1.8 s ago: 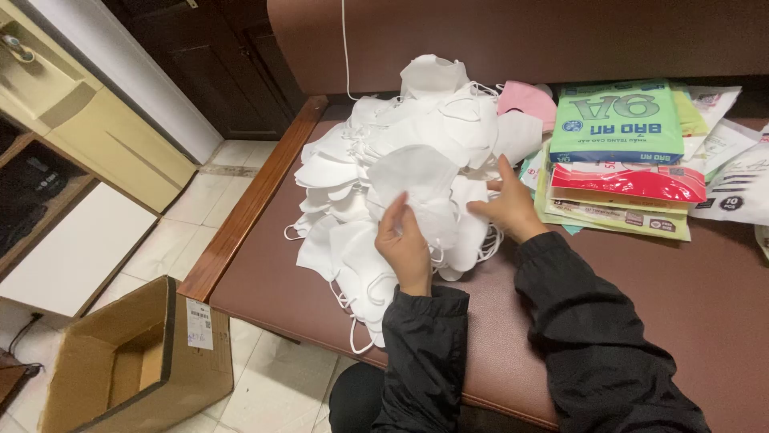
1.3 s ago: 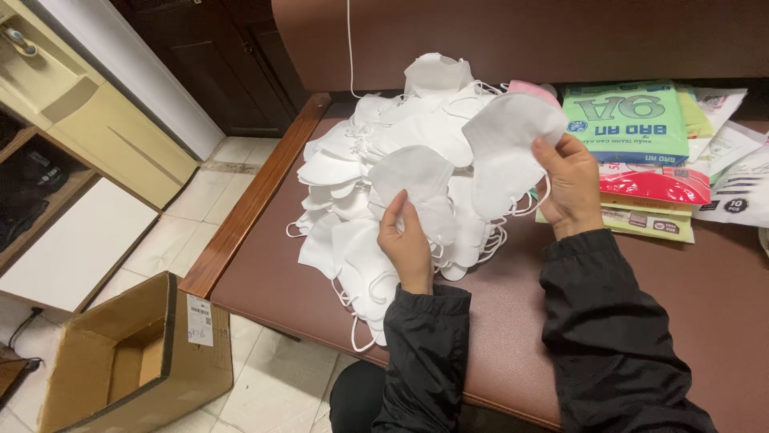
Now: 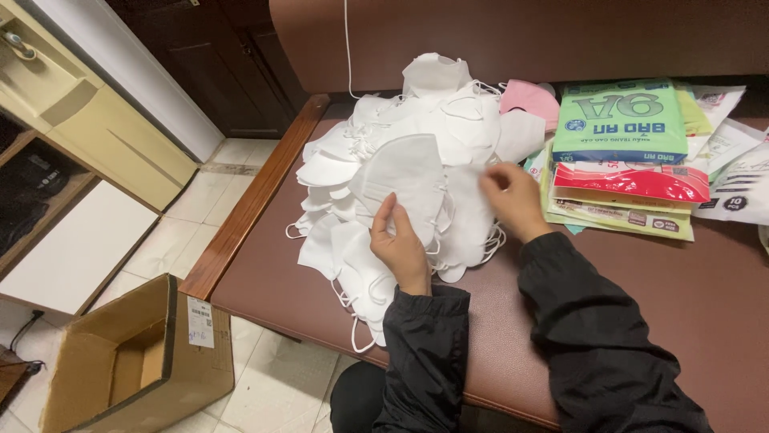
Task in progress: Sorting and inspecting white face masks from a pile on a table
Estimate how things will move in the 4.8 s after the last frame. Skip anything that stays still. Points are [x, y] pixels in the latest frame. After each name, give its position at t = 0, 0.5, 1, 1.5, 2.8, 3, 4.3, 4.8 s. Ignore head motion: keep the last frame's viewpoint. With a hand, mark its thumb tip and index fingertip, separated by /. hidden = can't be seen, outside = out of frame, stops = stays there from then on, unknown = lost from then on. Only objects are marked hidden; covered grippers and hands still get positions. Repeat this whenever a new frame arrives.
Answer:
stack of white face masks: [402, 188] [402, 191] [428, 202] [405, 193] [430, 198] [426, 197] [387, 200] [389, 198]
white face mask: [469, 214] [482, 166] [442, 192] [403, 187] hidden hidden hidden hidden
white face mask: hidden hidden hidden hidden [456, 198] [458, 197] [387, 195] [389, 194]
white face mask: hidden hidden hidden hidden hidden hidden [462, 219] [486, 191]
left hand: [399, 207]/[392, 196] [399, 205]/[395, 196] [434, 200]/[423, 199] [401, 205]/[356, 204] [450, 204]/[437, 192] [440, 205]/[427, 191] [386, 209]/[373, 197] [389, 209]/[380, 197]
right hand: [479, 180]/[482, 173] [523, 142]/[527, 140] [481, 164]/[484, 162] [445, 225]/[458, 185] [451, 175]/[452, 175] [474, 160]/[488, 144] [456, 225]/[475, 186] [508, 165]/[511, 158]

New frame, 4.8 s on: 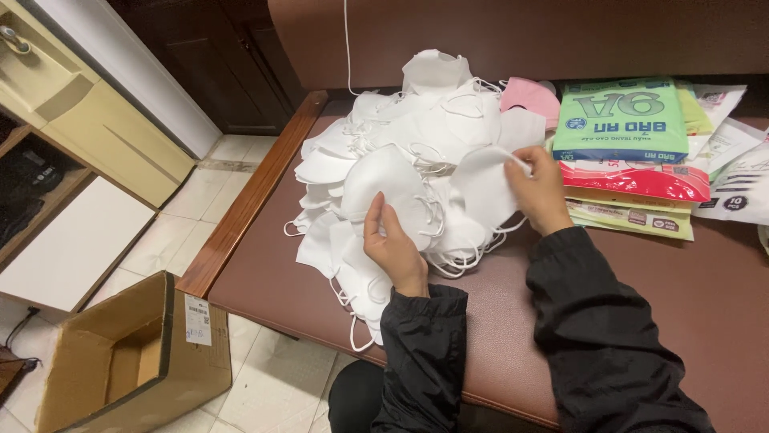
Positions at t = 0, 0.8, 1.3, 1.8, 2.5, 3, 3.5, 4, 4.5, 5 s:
stack of white face masks: [388, 196] [439, 206] [403, 197] [405, 198] [400, 197] [401, 197] [429, 194] [393, 201] [383, 200] [398, 196]
white face mask: [485, 190] [442, 204] [405, 195] [406, 195] [400, 195] [401, 195] hidden hidden hidden hidden
white face mask: hidden hidden hidden [463, 236] [490, 159] [496, 161] [444, 185] [393, 193] [383, 194] [399, 190]
left hand: [388, 207]/[379, 196] [426, 192]/[433, 206] [385, 201]/[397, 206] [388, 198]/[399, 202] [387, 202]/[395, 205] [393, 202]/[405, 215] [422, 195]/[431, 196] [374, 203]/[378, 203] [367, 200]/[369, 198] [390, 203]/[385, 197]
right hand: [507, 164]/[511, 157] [473, 163]/[481, 153] [439, 234]/[446, 213] [445, 221]/[453, 217] [528, 144]/[536, 142] [539, 136]/[545, 135] [443, 188]/[447, 185] [470, 173]/[461, 164] [440, 233]/[447, 194] [442, 231]/[446, 202]

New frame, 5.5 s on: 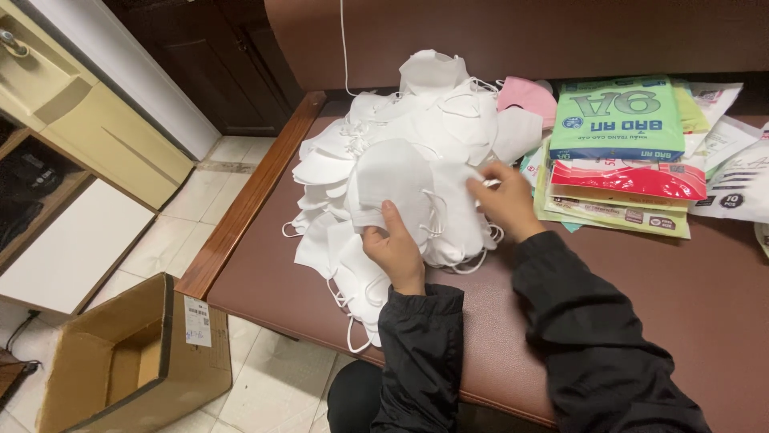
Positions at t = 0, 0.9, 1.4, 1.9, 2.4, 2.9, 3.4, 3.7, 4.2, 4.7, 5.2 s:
white face mask: [459, 204] [416, 192] [390, 189] [387, 190] hidden hidden hidden hidden hidden hidden hidden
white face mask: hidden hidden [460, 216] [464, 185] [455, 179] [389, 180] [394, 181] [394, 183] [409, 184] stops
small bunch of white face masks: hidden hidden hidden hidden hidden [469, 218] [469, 213] [477, 170] [498, 159] [523, 149] [478, 175]
left hand: [394, 205]/[386, 201] [410, 197]/[408, 194] [386, 204]/[378, 198] [381, 206]/[372, 201] [401, 196]/[397, 189] [376, 203]/[361, 200] [382, 203]/[365, 199] [383, 202]/[364, 199] [400, 204]/[376, 201] [400, 206]/[376, 201] [409, 211]/[397, 201]
right hand: [469, 181]/[475, 179] [446, 181]/[441, 184] [461, 218]/[478, 179] [494, 170]/[496, 162] [490, 158]/[492, 154] [464, 188]/[472, 176] [458, 208]/[469, 192] [498, 160]/[506, 152] [528, 140]/[541, 127] [539, 132]/[535, 123] [496, 150]/[499, 135]

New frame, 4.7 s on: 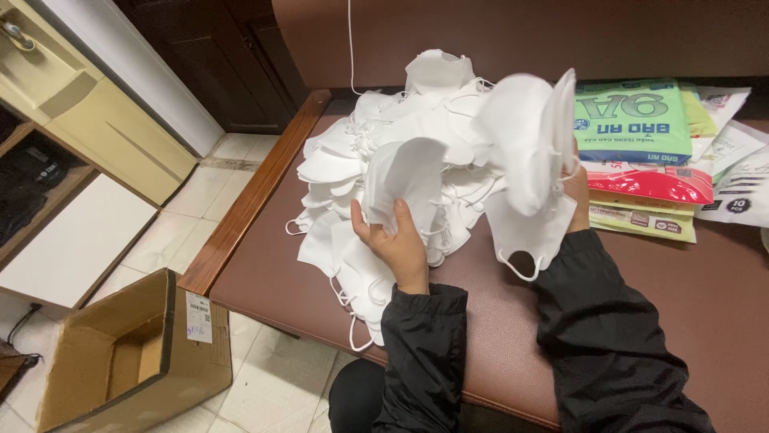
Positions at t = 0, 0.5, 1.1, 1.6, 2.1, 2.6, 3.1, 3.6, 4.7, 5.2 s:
stack of white face masks: [404, 190] [406, 190] [412, 195] [412, 193] [412, 201] [415, 201] [419, 199] [421, 200] [426, 193] [429, 199]
small bunch of white face masks: [529, 150] [483, 175] [462, 175] [460, 175] [472, 174] [467, 180] [453, 190] [453, 193] [448, 187] [445, 195]
left hand: [403, 205]/[380, 200] [413, 211]/[401, 200] [434, 196]/[421, 181] [408, 193]/[418, 193] [381, 191]/[400, 178] [423, 210]/[424, 195] [411, 202]/[420, 205] [419, 200]/[422, 207] [428, 209]/[432, 199] [436, 197]/[431, 191]
right hand: [545, 133]/[542, 124] [501, 151]/[505, 135] [488, 158]/[498, 149] [502, 153]/[512, 147] [505, 152]/[514, 147] [496, 154]/[503, 147] [493, 154]/[487, 151] [490, 155]/[485, 153] [505, 161]/[497, 164] [498, 160]/[483, 158]

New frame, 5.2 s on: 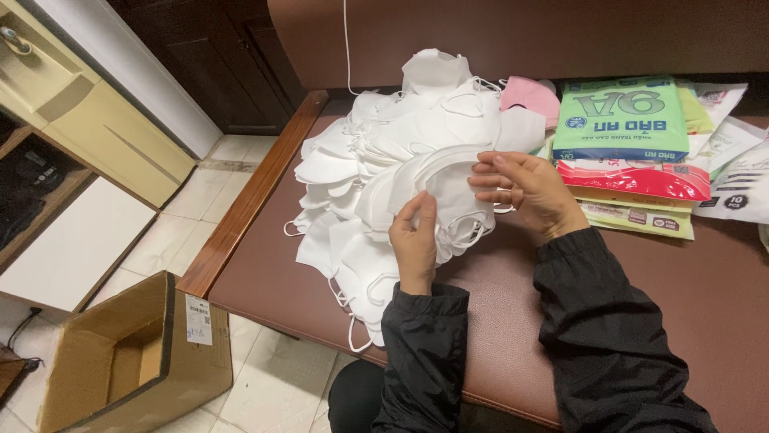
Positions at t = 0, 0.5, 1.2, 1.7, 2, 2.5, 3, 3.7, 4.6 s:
stack of white face masks: [427, 198] [385, 191] [377, 194] [413, 202] [425, 192] [432, 194] [428, 195] [404, 198] [436, 194]
small bunch of white face masks: [442, 195] [392, 189] [383, 192] hidden hidden hidden hidden hidden hidden
white face mask: hidden hidden [461, 193] [486, 151] [442, 173] [449, 172] [437, 177] [460, 165] [448, 173]
left hand: [433, 197]/[429, 191] [368, 214]/[329, 211] [362, 216]/[352, 210] [396, 201]/[390, 193] [408, 200]/[421, 213] [402, 201]/[413, 211] [396, 204]/[400, 204] [380, 212]/[375, 217] [408, 211]/[374, 191]
right hand: [495, 158]/[480, 157] [470, 170]/[470, 164] [472, 183]/[478, 178] [503, 148]/[512, 137] [469, 165]/[473, 157] [479, 161]/[478, 158] [472, 163]/[475, 154] [491, 151]/[491, 146] [481, 156]/[482, 151]

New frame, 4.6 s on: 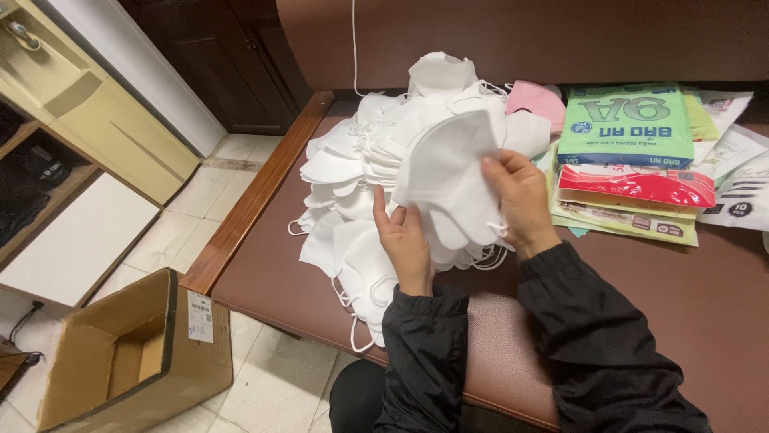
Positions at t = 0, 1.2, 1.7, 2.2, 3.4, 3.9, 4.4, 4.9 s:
stack of white face masks: [440, 195] [432, 196] [402, 197] [402, 196] [414, 196] [401, 200] [399, 199] [407, 201]
white face mask: [452, 174] [432, 187] [402, 194] [402, 191] [413, 190] hidden hidden hidden
white face mask: hidden hidden [470, 213] [473, 219] [471, 208] [405, 200] stops
white face mask: hidden hidden hidden hidden hidden hidden [467, 225] [473, 190]
left hand: [411, 211]/[378, 192] [421, 201]/[400, 187] [384, 214]/[373, 201] [387, 212]/[382, 201] [396, 203]/[404, 197] [390, 209]/[382, 204] [389, 212]/[383, 200] [393, 202]/[394, 195]
right hand: [485, 158]/[486, 153] [460, 177]/[460, 172] [458, 217]/[483, 177] [488, 209]/[489, 183] [461, 203]/[471, 185] [454, 207]/[471, 181] [460, 224]/[477, 206] [492, 166]/[502, 163]

